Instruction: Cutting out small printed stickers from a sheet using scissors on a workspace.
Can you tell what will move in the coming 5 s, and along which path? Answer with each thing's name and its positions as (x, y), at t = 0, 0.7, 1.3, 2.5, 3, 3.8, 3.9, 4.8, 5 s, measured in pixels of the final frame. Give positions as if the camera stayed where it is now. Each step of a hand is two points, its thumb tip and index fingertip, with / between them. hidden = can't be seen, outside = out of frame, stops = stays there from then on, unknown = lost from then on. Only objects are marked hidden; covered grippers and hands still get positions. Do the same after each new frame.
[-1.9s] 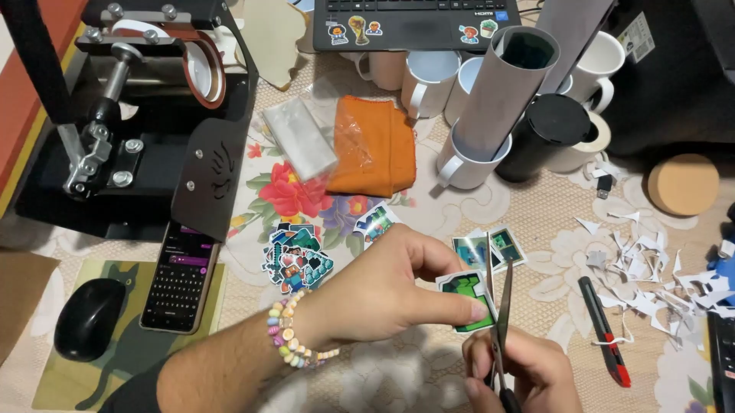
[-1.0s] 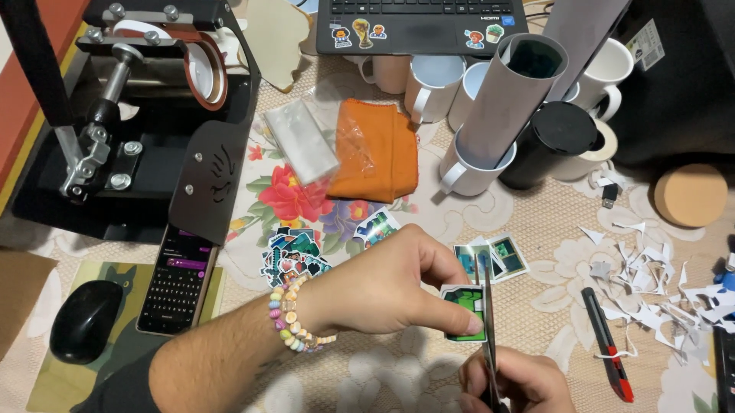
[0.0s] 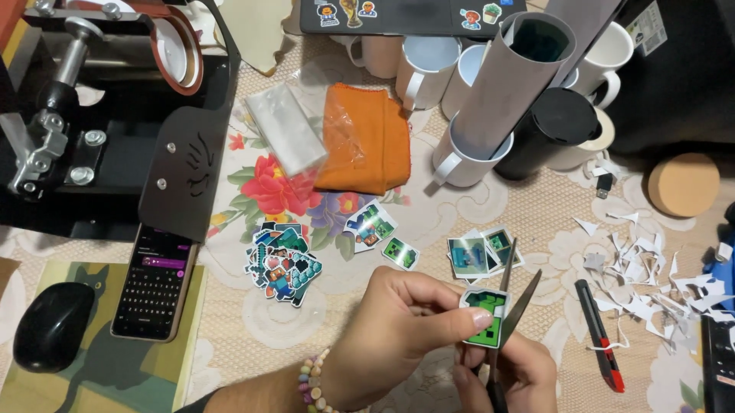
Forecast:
black-handled scissors: (495, 348) (501, 344) (506, 358) (489, 371) (494, 360) (501, 363) (500, 364) (494, 354) (496, 358)
green creeper sticker: (483, 318) (492, 317) (494, 324) (480, 345) (485, 335) (490, 339) (489, 340) (486, 330) (488, 337)
left hand: (491, 318)/(478, 345) (492, 329)/(483, 350) (496, 336)/(485, 357) (473, 354)/(454, 346) (484, 320)/(475, 324) (482, 331)/(472, 335) (482, 330)/(474, 337) (498, 301)/(486, 308) (495, 308)/(489, 310)
right hand: (455, 365)/(483, 326) (460, 360)/(482, 317) (465, 369)/(482, 382) (458, 410)/(485, 411) (458, 400)/(489, 397) (463, 395)/(482, 389) (462, 389)/(479, 387) (453, 371)/(472, 379) (455, 374)/(470, 376)

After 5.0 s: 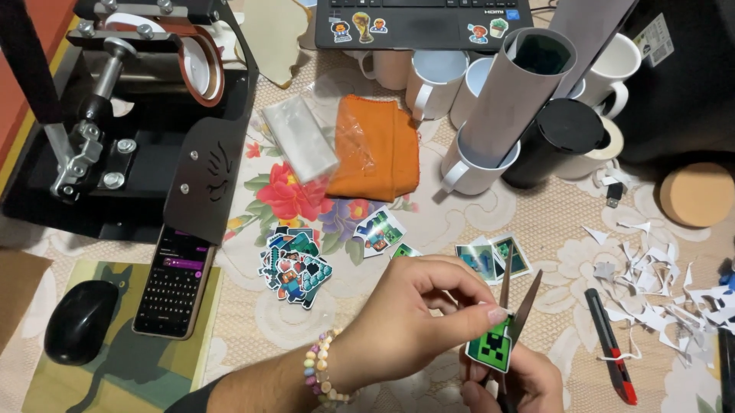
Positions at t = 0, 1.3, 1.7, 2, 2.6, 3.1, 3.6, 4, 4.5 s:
black-handled scissors: (502, 365) (510, 359) (509, 358) (510, 355) (510, 353) (509, 357) (507, 359) (505, 362) (516, 344)
green creeper sticker: (491, 341) (510, 350) (516, 350) (519, 347) (516, 345) (502, 342) (497, 341) (486, 347) (499, 336)
left hand: (499, 313)/(493, 315) (501, 326)/(491, 329) (500, 329)/(491, 338) (500, 328)/(494, 337) (498, 327)/(493, 325) (494, 317)/(488, 313) (494, 316)/(488, 312) (490, 323)/(486, 317) (507, 325)/(505, 301)
right hand: (461, 379)/(476, 382) (467, 373)/(481, 382) (467, 371)/(481, 380) (473, 366)/(490, 364) (466, 364)/(482, 374) (470, 369)/(477, 372) (470, 369)/(473, 349) (464, 378)/(498, 344) (477, 363)/(482, 334)

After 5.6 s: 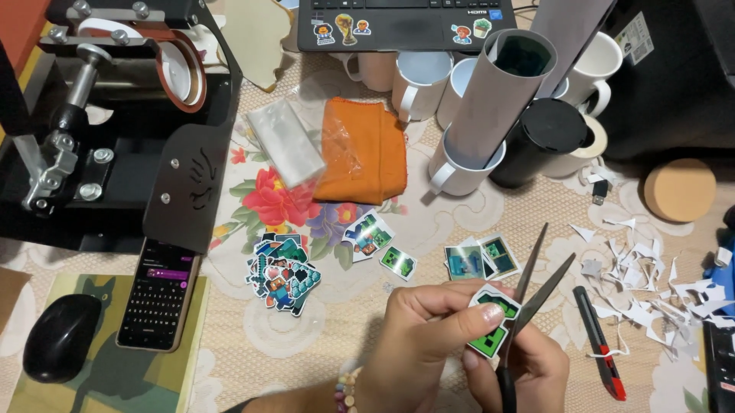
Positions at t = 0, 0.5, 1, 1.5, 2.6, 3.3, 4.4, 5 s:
black-handled scissors: (508, 336) (511, 348) (505, 354) (503, 353) (508, 354) (509, 365) (504, 370) (507, 360)
green creeper sticker: (490, 322) (483, 323) (472, 319) (469, 321) (485, 325) (486, 330) (474, 341) (480, 341)
left hand: (496, 312)/(504, 323) (500, 321)/(490, 332) (492, 322)/(480, 317) (489, 327)/(472, 321) (497, 323)/(489, 342) (493, 336)/(493, 322) (488, 344)/(477, 341) (496, 337)/(495, 346)
right hand: (464, 347)/(487, 288) (470, 365)/(489, 376) (462, 380)/(492, 388) (459, 386)/(490, 395) (466, 366)/(476, 361) (464, 392)/(493, 397) (463, 395)/(489, 396) (463, 380)/(474, 366)

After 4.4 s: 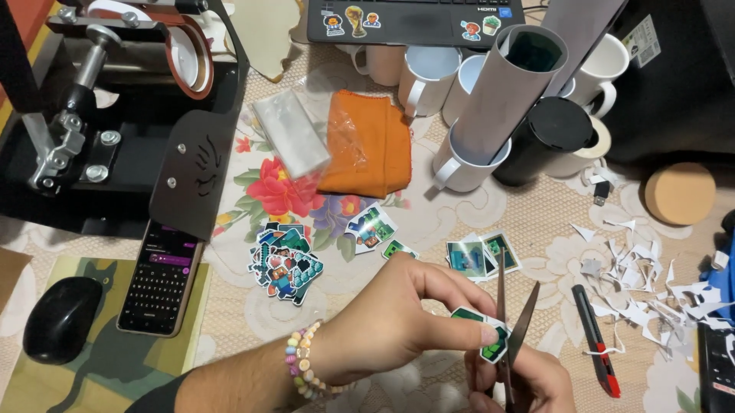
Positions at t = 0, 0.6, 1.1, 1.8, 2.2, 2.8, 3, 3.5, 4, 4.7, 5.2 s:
black-handled scissors: (505, 366) (509, 356) (511, 358) (495, 366) (505, 351) (497, 334) (497, 335) (500, 346) (494, 360) (486, 363) (492, 359)
green creeper sticker: (480, 334) (485, 335) (488, 334) (465, 335) (479, 306) (479, 296) (479, 297) (484, 304) (487, 320) (483, 327) (473, 326)
left hand: (494, 337)/(483, 334) (502, 331)/(500, 340) (498, 337)/(497, 328) (474, 345)/(454, 340) (497, 327)/(475, 337) (490, 313)/(472, 345) (491, 313)/(473, 348) (490, 324)/(477, 339) (474, 341)/(462, 338) (468, 346)/(455, 340) (479, 346)/(445, 349)
right hand: (464, 389)/(489, 390) (465, 374)/(475, 361) (467, 380)/(486, 379) (490, 398)/(491, 403) (460, 376)/(488, 389) (455, 351)/(475, 362) (457, 350)/(474, 363) (460, 365)/(485, 379) (459, 392)/(489, 398) (450, 403)/(482, 398) (456, 391)/(485, 392)

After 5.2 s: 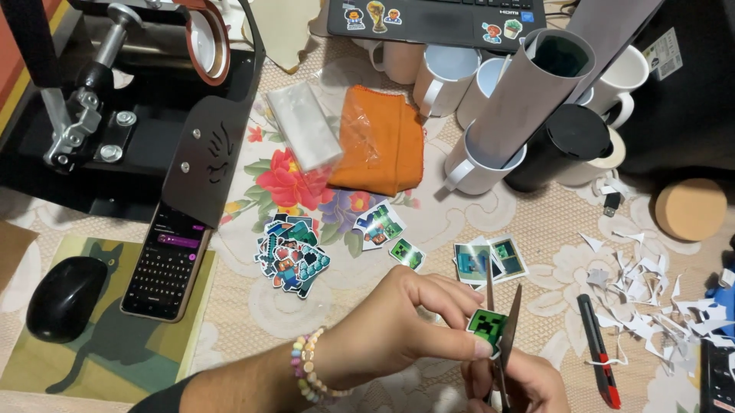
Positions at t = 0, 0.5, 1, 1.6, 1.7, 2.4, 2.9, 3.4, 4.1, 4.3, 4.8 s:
left hand: (492, 352)/(457, 353) (490, 348)/(474, 348) (485, 315)/(483, 315) (484, 323)/(482, 320) (483, 323)/(482, 323) (482, 328)/(476, 331) (484, 333)/(477, 338) (482, 325)/(479, 323) (478, 311)/(480, 306) (477, 313)/(479, 305) (483, 318)/(481, 314)
right hand: (462, 395)/(490, 398) (459, 385)/(488, 396) (455, 389)/(483, 393) (454, 390)/(480, 394) (458, 391)/(484, 395) (459, 389)/(477, 387) (458, 379)/(477, 383) (459, 380)/(465, 370) (453, 382)/(473, 390) stops

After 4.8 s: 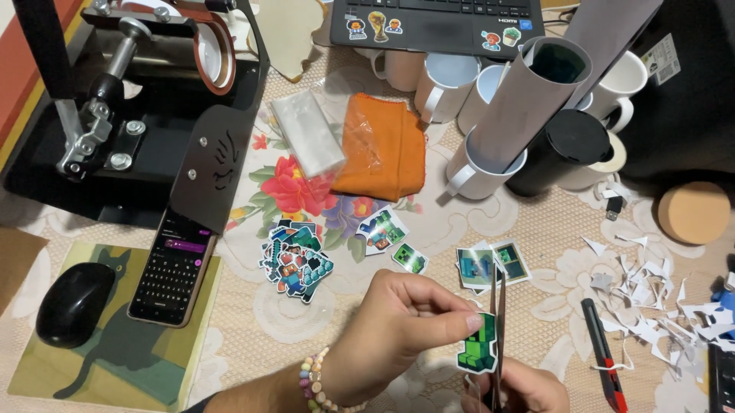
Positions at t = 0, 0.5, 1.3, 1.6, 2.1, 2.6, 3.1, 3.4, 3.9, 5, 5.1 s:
black-handled scissors: (496, 369) (498, 370) (522, 347) (474, 338) (436, 341) (485, 342) outside (338, 385) (369, 294) (372, 307) (370, 305)
green creeper sticker: (478, 342) (481, 355) (432, 328) (382, 329) (364, 339) (346, 306) (327, 270) stops
small white paper trimmings: hidden hidden hidden (458, 316) (458, 316) (458, 316) (458, 316) (458, 316) (446, 329) (439, 325) (436, 327)
left hand: (482, 322)/(481, 319) (486, 338)/(483, 335) (436, 310)/(444, 308) (397, 321)/(404, 312) (380, 324)/(385, 322) (297, 242)/(288, 215) outside (323, 371)/(333, 371) (362, 279)/(370, 278) (367, 285)/(374, 282) (365, 284)/(373, 281)
right hand: (457, 391)/(474, 397) (461, 386)/(459, 353) (484, 358)/(492, 362) (438, 363)/(450, 359) (411, 357)/(416, 351) (457, 395)/(474, 356) outside (440, 367)/(465, 302) (444, 337)/(448, 336) (430, 336)/(448, 329) (434, 333)/(451, 335)

